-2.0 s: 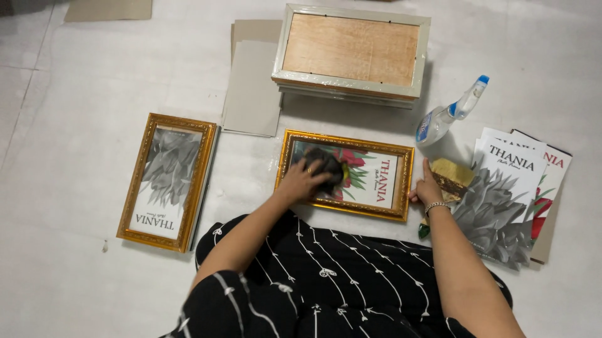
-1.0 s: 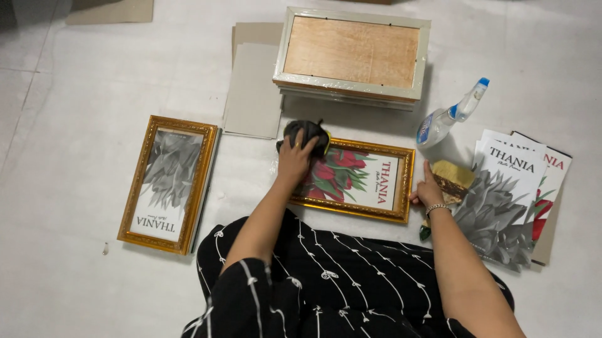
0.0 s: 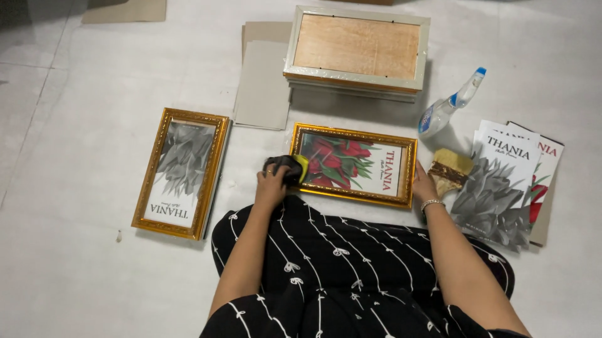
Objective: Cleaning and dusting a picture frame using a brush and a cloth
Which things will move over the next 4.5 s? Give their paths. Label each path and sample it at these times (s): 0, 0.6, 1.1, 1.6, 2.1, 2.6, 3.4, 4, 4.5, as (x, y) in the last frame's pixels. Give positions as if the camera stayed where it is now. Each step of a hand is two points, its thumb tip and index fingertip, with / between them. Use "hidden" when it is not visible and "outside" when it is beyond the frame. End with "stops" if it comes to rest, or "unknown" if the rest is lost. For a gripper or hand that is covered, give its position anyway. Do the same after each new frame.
gold picture frame with red tulip print: (353, 165) (353, 167) (349, 168) (350, 167) (352, 194) (353, 167) (355, 160) (349, 164) (348, 162)
dark gray and yellow cloth: (285, 170) (242, 172) stops
left hand: (284, 188)/(288, 170) (297, 181)/(287, 165) (304, 172)/(288, 164) (293, 167)/(289, 172) (283, 186)/(278, 179) (295, 174)/(278, 148) (293, 173)/(285, 173) (294, 175)/(284, 177) (293, 180)/(269, 163)
right hand: (416, 179)/(416, 161) (405, 190)/(415, 185) (402, 192)/(410, 185) (413, 179)/(418, 178) (413, 203)/(422, 188) (438, 175)/(420, 166) (400, 178)/(418, 180) (395, 186)/(409, 180) (420, 200)/(440, 193)

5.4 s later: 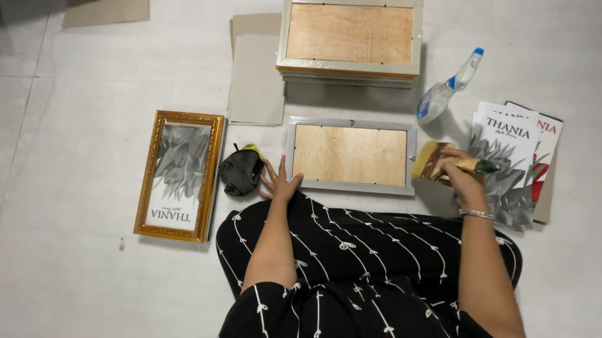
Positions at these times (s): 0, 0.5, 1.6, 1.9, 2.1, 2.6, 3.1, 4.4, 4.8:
wide wooden paintbrush: (444, 162) (420, 113) (405, 176) (330, 173) (301, 164) (408, 178) (326, 172) (298, 120) (376, 134)
left hand: (302, 173)/(283, 156) (302, 173)/(284, 155) (303, 173)/(286, 157) (287, 166)/(278, 159) (281, 164)/(274, 159) (288, 165)/(278, 159) stops
right hand: (441, 166)/(444, 150) (410, 115)/(416, 104) (401, 183)/(401, 174) (329, 179)/(325, 170) (304, 170)/(301, 165) (407, 182)/(411, 176) (322, 178)/(326, 175) (301, 127)/(296, 115) (384, 139)/(385, 132)

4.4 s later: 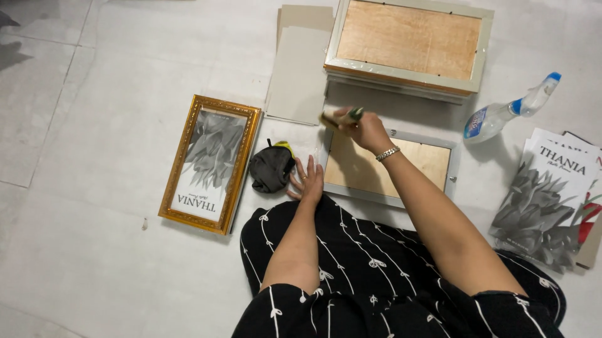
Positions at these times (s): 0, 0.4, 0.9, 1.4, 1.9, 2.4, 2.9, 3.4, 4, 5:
wide wooden paintbrush: (339, 119) (420, 144) (388, 136) (377, 130) (445, 190) (428, 157) (434, 127) (409, 122) (386, 123) (343, 167)
right hand: (340, 127)/(337, 113) (428, 151)/(430, 143) (390, 140)/(392, 136) (376, 137)/(374, 127) (440, 197)/(439, 186) (421, 162)/(428, 149) (430, 135)/(436, 120) (403, 127)/(411, 120) (384, 126)/(388, 113) (341, 171)/(337, 160)

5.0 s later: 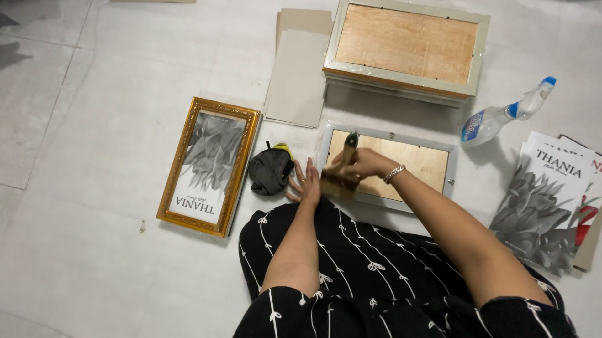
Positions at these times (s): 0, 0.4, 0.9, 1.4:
wide wooden paintbrush: (341, 170) (342, 121) (465, 159) (341, 152)
right hand: (340, 174)/(336, 164) (337, 123)/(343, 111) (468, 159)/(475, 158) (339, 149)/(349, 146)

